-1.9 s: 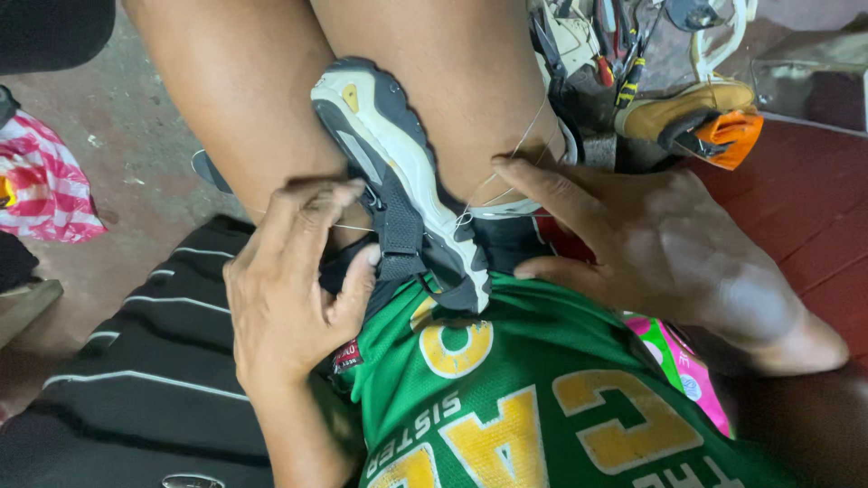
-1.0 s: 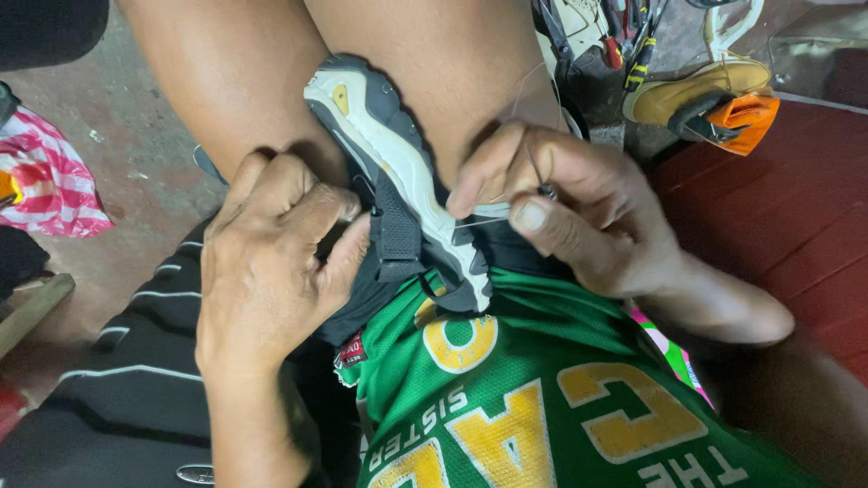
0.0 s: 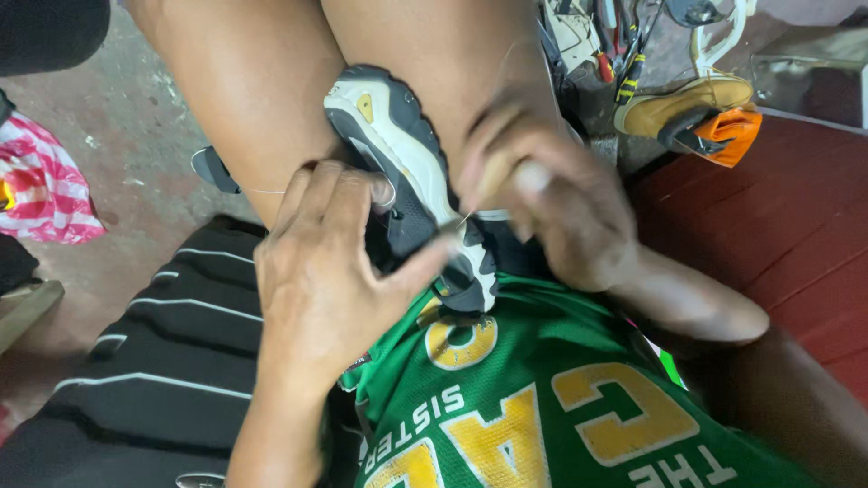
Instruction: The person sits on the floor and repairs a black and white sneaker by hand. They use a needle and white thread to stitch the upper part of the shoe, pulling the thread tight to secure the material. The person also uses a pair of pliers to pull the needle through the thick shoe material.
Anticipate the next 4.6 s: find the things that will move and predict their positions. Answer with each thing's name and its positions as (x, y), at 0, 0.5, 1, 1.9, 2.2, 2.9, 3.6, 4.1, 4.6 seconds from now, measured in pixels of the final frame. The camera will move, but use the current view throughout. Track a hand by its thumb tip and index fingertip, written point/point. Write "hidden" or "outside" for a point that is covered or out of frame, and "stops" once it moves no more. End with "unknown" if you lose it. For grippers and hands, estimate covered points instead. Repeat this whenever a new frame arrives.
wooden-handled stitching awl: (488, 187) hidden hidden hidden hidden (502, 202) (506, 196) hidden hidden
white thread: (461, 217) (487, 190) (481, 189) (427, 238) (414, 246) (328, 243) (353, 232) (454, 208) (440, 224)
left hand: (438, 243)/(374, 200) (414, 232)/(386, 198) (413, 229)/(388, 194) (412, 229)/(380, 188) (410, 229)/(375, 193) (320, 267)/(287, 216) (306, 209)/(324, 212) (386, 240)/(386, 231) (387, 242)/(379, 241)
right hand: (532, 172)/(502, 191) (510, 230)/(476, 214) (514, 242)/(466, 212) (466, 230)/(495, 214) (457, 225)/(473, 213) (466, 218)/(471, 206) (475, 212)/(476, 202) (479, 217)/(480, 202) (472, 224)/(480, 204)

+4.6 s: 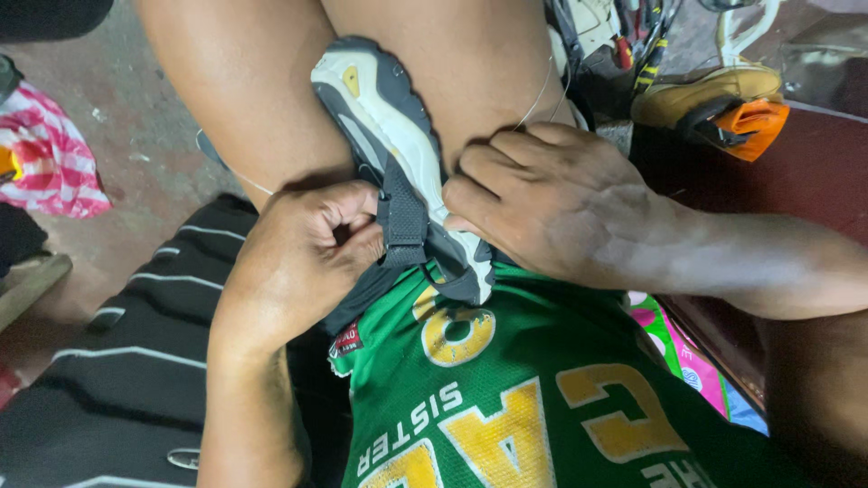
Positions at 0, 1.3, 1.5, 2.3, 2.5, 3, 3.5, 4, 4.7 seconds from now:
black and white sneaker-style sandal: (404, 171) (409, 161) (417, 171) (421, 173) (423, 171) (418, 178) (409, 168) stops
wooden-handled stitching awl: hidden hidden (516, 208) (526, 211) (529, 212) (537, 214) (485, 210) (517, 197) (586, 170)
white thread: (437, 217) (477, 187) (473, 218) (487, 178) (476, 178) (468, 192) (326, 213) (473, 191) (472, 207)
left hand: (382, 233)/(374, 231) (462, 224)/(450, 212) (426, 232)/(411, 187) (505, 275)/(429, 114) (503, 268)/(419, 108) (355, 223)/(350, 184) (195, 189)/(166, 248) (393, 229)/(362, 189) (366, 217)/(359, 201)
right hand: (469, 218)/(478, 197) (490, 270)/(508, 191) (482, 238)/(484, 183) (690, 39)/(697, 51) (675, 107)/(662, 81) (510, 251)/(479, 178) (438, 238)/(442, 173) (508, 274)/(500, 130) (540, 189)/(551, 203)

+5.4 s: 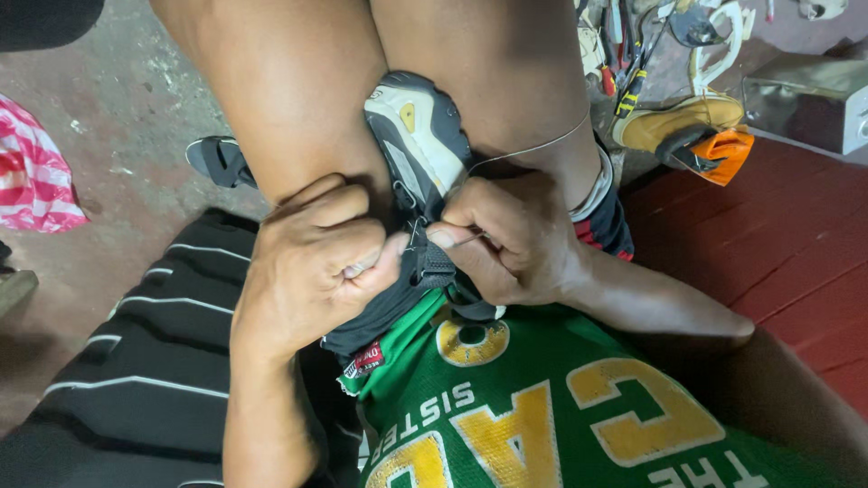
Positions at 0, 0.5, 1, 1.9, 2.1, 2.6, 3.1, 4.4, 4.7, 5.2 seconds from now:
black and white sneaker-style sandal: (426, 187) (432, 191) (442, 189) (424, 197) (420, 197) (430, 196) (431, 198) (432, 182) (432, 183) (450, 191)
wooden-handled stitching awl: (472, 235) hidden hidden hidden hidden hidden (516, 203) hidden hidden hidden
white thread: (486, 160) (492, 177) (505, 190) (435, 234) (429, 236) (430, 240) (382, 241) (467, 207) (468, 211) (507, 206)
left hand: (406, 245)/(352, 262) (445, 232)/(401, 204) (430, 225)/(400, 200) (417, 225)/(392, 184) (416, 224)/(390, 184) (358, 216)/(339, 211) (378, 255)/(370, 224) (407, 242)/(400, 225) (415, 243)/(405, 232) (452, 241)/(434, 208)
right hand: (435, 227)/(463, 233) (571, 154)/(539, 156) (526, 228)/(494, 209) (509, 217)/(476, 208) (503, 217)/(472, 209) (480, 216)/(483, 211) (503, 209)/(490, 205) (501, 211)/(496, 201) (484, 225)/(519, 191) (542, 204)/(621, 175)

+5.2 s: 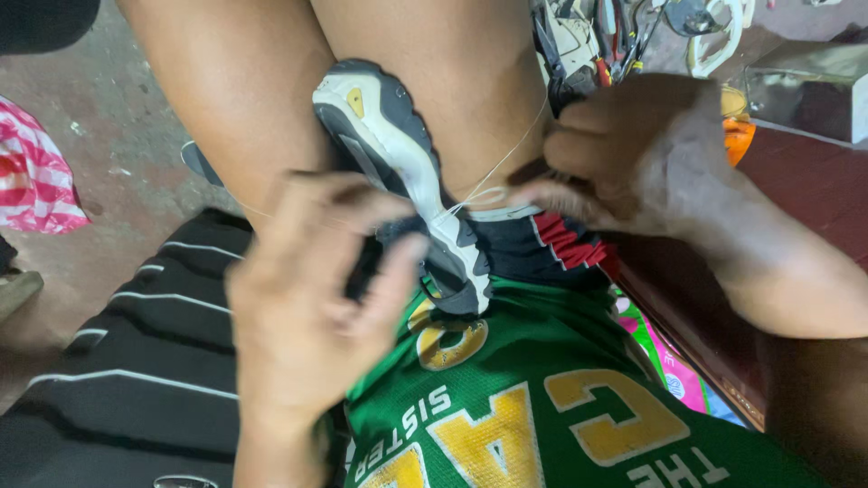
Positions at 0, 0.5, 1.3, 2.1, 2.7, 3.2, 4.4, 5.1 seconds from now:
wooden-handled stitching awl: hidden hidden hidden (498, 226) (482, 210) (489, 202) (439, 189) hidden
white thread: (469, 201) (458, 209) (461, 182) (465, 171) (354, 203) (464, 211) (482, 122) (472, 176)
left hand: (409, 235)/(388, 203) (421, 223)/(410, 201) (490, 272)/(408, 116) (367, 232)/(331, 227) (321, 226)/(299, 208) (351, 207)/(327, 243) (435, 247)/(380, 211) (401, 225)/(373, 200)
right hand: (511, 199)/(589, 168) (474, 248)/(480, 192) (623, 66)/(622, 66) (458, 282)/(449, 189) (461, 263)/(457, 151) (460, 260)/(471, 172) (458, 198)/(456, 204) (494, 224)/(459, 203)

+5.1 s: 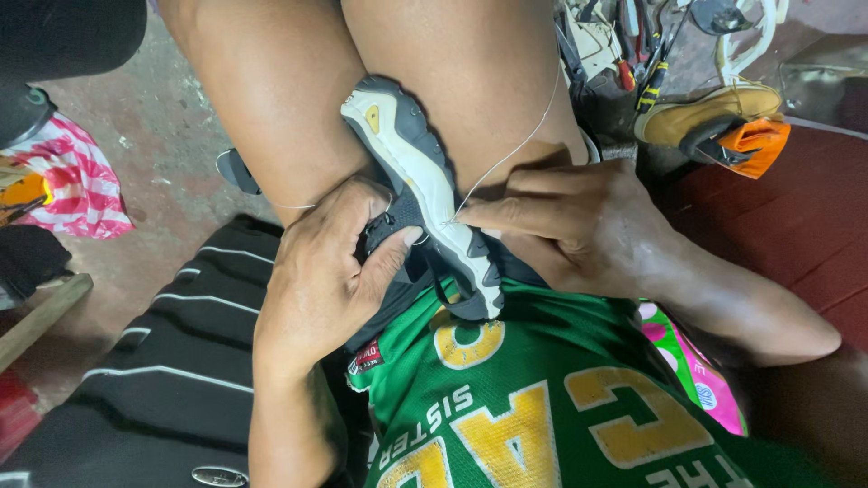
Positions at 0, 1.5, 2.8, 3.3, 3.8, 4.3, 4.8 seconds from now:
wooden-handled stitching awl: hidden (494, 211) hidden hidden hidden hidden (569, 213)
white thread: (480, 184) (304, 216) (451, 214) (447, 209) (471, 200) (479, 198) (477, 247)
left hand: (410, 235)/(382, 210) (202, 212)/(205, 212) (381, 234)/(391, 210) (385, 239)/(392, 229) (374, 224)/(370, 210) (464, 226)/(454, 217) (489, 269)/(465, 146)
right hand: (503, 232)/(468, 212) (461, 219)/(471, 213) (477, 226)/(480, 213) (480, 234)/(481, 210) (486, 205)/(535, 175) (498, 248)/(517, 193) (518, 247)/(521, 227)

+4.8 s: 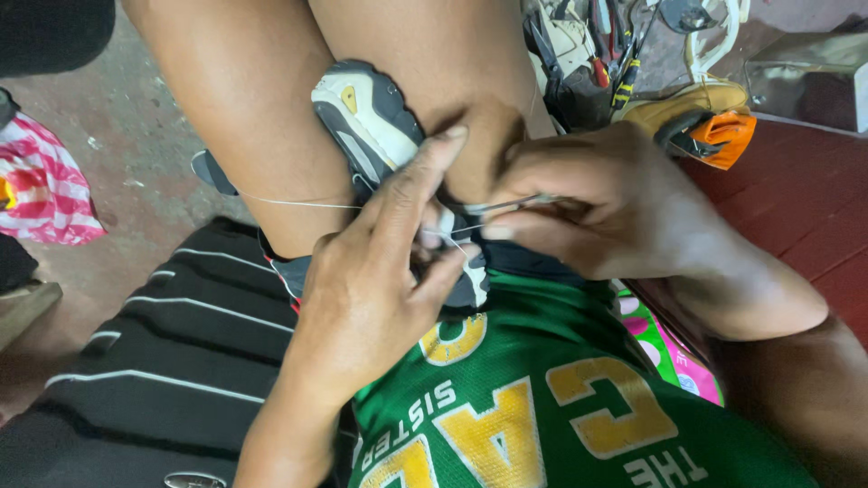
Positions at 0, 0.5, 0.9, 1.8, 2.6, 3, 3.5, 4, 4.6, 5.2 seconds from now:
black and white sneaker-style sandal: (400, 183) (409, 185) (413, 186) (414, 183) (412, 182) (404, 184) (413, 192) (411, 189) (399, 203) (392, 213)
wooden-handled stitching awl: (542, 201) hidden hidden (494, 207) (525, 185) (421, 214) (459, 170) hidden hidden (488, 195)
white thread: (453, 233) (446, 164) (457, 155) (456, 186) (464, 203) (449, 143) (454, 203) (461, 176) (446, 180) (424, 203)
left hand: (466, 255)/(436, 131) (491, 267)/(398, 105) (418, 239)/(421, 163) (355, 229)/(342, 197) (381, 233)/(374, 197) (399, 248)/(372, 242) (433, 232)/(385, 204) (404, 220)/(376, 191) (405, 216)/(375, 190) (394, 222)/(367, 183)
right hand: (494, 234)/(496, 214) (670, 25)/(673, 5) (495, 221)/(465, 182) (476, 262)/(466, 139) (486, 202)/(502, 214) (401, 218)/(438, 226) (472, 172)/(464, 177) (501, 212)/(469, 200) (515, 187)/(471, 189) (468, 201)/(451, 201)

